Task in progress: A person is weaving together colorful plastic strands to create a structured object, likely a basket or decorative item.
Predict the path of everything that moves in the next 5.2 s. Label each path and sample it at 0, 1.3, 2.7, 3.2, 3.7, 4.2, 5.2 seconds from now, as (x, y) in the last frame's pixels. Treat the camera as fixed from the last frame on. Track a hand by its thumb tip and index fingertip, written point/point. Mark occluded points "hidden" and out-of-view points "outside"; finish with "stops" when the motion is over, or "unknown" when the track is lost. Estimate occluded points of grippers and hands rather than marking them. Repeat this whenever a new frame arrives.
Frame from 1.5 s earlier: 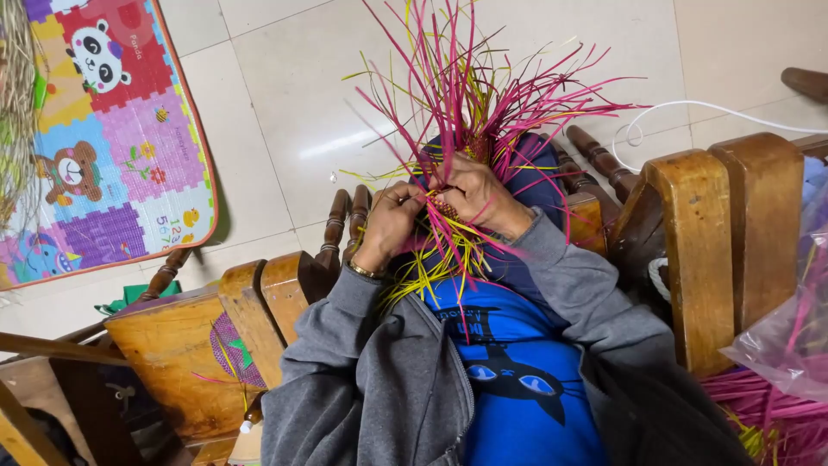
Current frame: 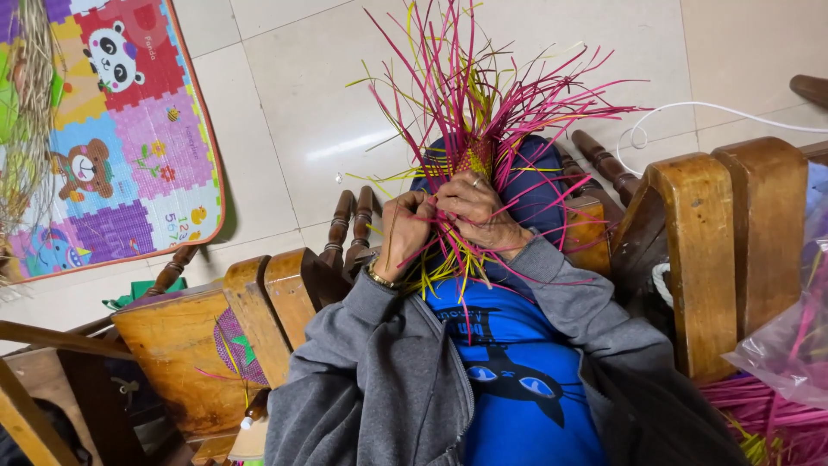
left hand: (430, 201)/(435, 208) (430, 196)/(431, 201) (438, 187)/(439, 196) (437, 188)/(440, 189) (443, 187)/(444, 187) (446, 182)/(447, 193) (468, 180)/(463, 185)
right hand: (446, 206)/(434, 208) (450, 185)/(439, 194) (450, 195)/(439, 196) (445, 182)/(439, 182) (454, 170)/(451, 170) (453, 214)/(448, 211) (465, 180)/(463, 174)

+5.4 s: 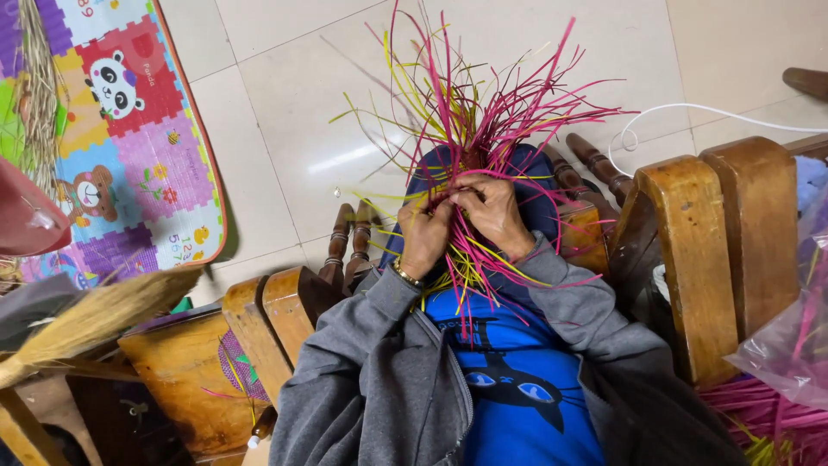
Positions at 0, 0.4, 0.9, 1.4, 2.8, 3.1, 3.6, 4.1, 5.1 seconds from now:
left hand: (454, 198)/(456, 193) (451, 187)/(449, 182) (445, 200)/(431, 201) (439, 192)/(438, 195) (439, 190)/(446, 195) (436, 195)/(444, 195) (439, 189)/(444, 188) (419, 162)/(424, 167) (412, 208)/(422, 206)
right hand: (455, 194)/(451, 185) (460, 183)/(457, 190) (365, 290)/(365, 294) (465, 193)/(465, 180) (452, 201)/(439, 202) (452, 196)/(445, 202) (452, 180)/(450, 177) (444, 225)/(441, 230) (428, 203)/(420, 191)

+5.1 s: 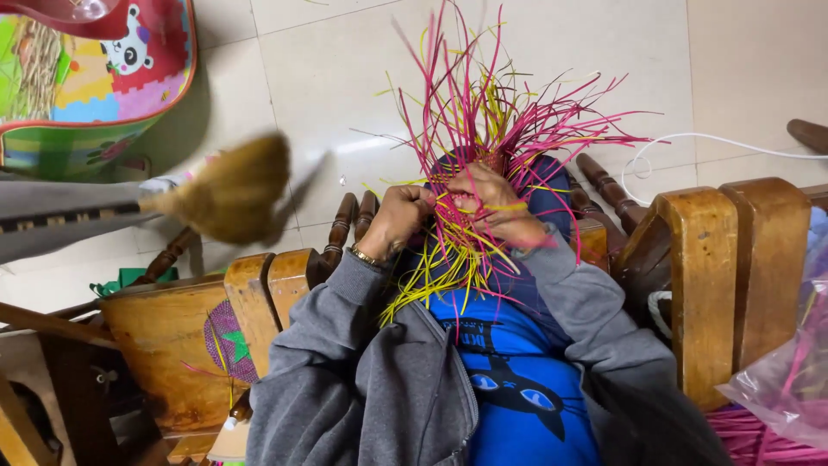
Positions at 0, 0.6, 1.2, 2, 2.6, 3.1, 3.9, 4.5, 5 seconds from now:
left hand: (432, 204)/(441, 204) (436, 203)/(444, 201) (441, 200)/(447, 196) (443, 196)/(449, 191) (443, 193)/(449, 191) (444, 189)/(449, 195) (449, 191)/(453, 194) (463, 188)/(469, 186) (461, 191)/(465, 184)
right hand: (452, 200)/(444, 188) (447, 214)/(442, 212) (445, 199)/(439, 199) (445, 194)/(446, 187) (448, 181)/(448, 181) (455, 207)/(451, 204) (459, 197)/(456, 197) (455, 230)/(464, 215) (465, 191)/(462, 178)

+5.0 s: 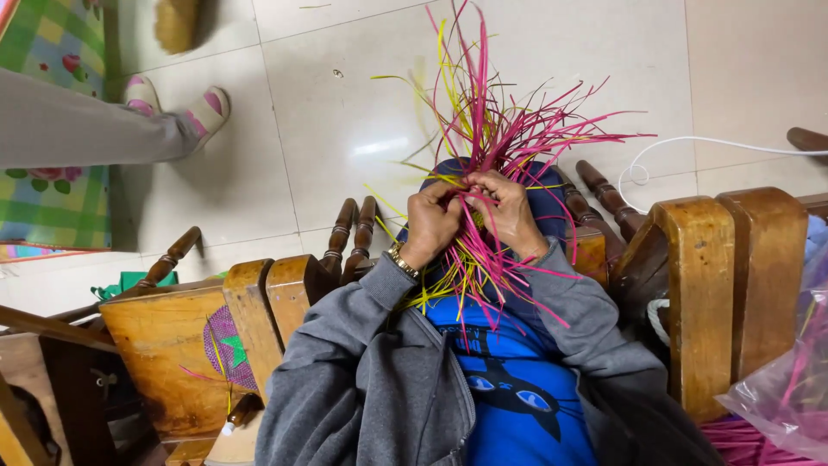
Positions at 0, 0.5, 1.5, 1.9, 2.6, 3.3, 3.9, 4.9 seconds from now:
left hand: (461, 196)/(465, 189) (466, 180)/(460, 188) (456, 191)/(461, 195) (453, 190)/(456, 194) (460, 183)/(463, 195) (439, 192)/(435, 192) (436, 198)/(440, 202) (427, 208)/(434, 207)
right hand: (465, 196)/(462, 183) (420, 243)/(424, 250) (463, 175)/(466, 177) (469, 193)/(473, 202) (472, 198)/(462, 199) (457, 207)/(461, 204) (453, 201)/(440, 193) (441, 211)/(443, 214)

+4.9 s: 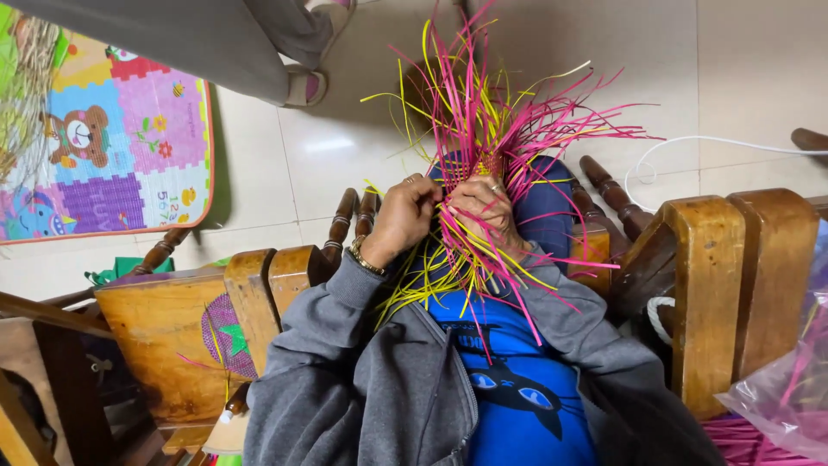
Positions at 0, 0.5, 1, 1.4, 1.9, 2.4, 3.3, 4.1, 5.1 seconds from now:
left hand: (433, 200)/(440, 199) (439, 203)/(442, 213) (442, 198)/(445, 198) (439, 193)/(446, 202) (440, 192)/(448, 188) (443, 189)/(450, 191) (454, 192)/(454, 196) (452, 187)/(459, 192) (459, 186)/(459, 194)
right hand: (449, 203)/(450, 206) (448, 207)/(448, 208) (442, 189)/(444, 186) (451, 207)/(449, 210) (455, 177)/(460, 175) (463, 225)/(451, 204) (463, 173)/(455, 173) (465, 163)/(458, 166) (471, 173)/(468, 176)

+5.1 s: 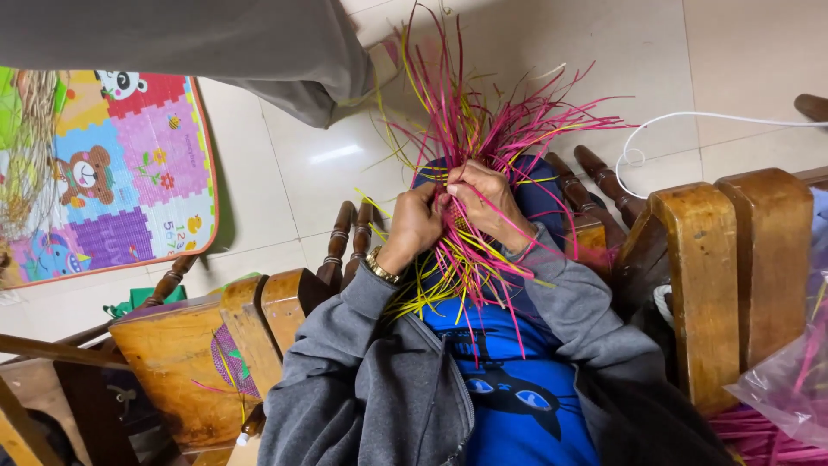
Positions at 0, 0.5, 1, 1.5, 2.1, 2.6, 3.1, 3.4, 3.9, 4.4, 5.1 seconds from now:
pink and yellow woven piece with loose strands: (462, 194) (458, 193) (445, 201) (439, 213) (424, 224) (421, 211) (425, 201) (424, 200) (426, 198) (427, 198) (430, 211)
left hand: (443, 196)/(444, 203) (440, 200)/(450, 202) (425, 206)/(425, 220) (428, 231)/(431, 238) (409, 228)/(412, 235) (402, 219)/(408, 225) (412, 204)/(411, 214) (416, 204)/(416, 209) (416, 203)/(417, 206) (415, 203)/(417, 209) (418, 218)/(416, 221)
right hand: (450, 184)/(448, 187) (460, 216)/(458, 208) (443, 217)/(444, 206) (427, 221)/(425, 226) (418, 301)/(426, 275) (419, 254)/(429, 258) (424, 239)/(434, 250) (427, 235)/(435, 249) (420, 241)/(433, 247) (420, 242)/(432, 245) (425, 261)/(434, 262)

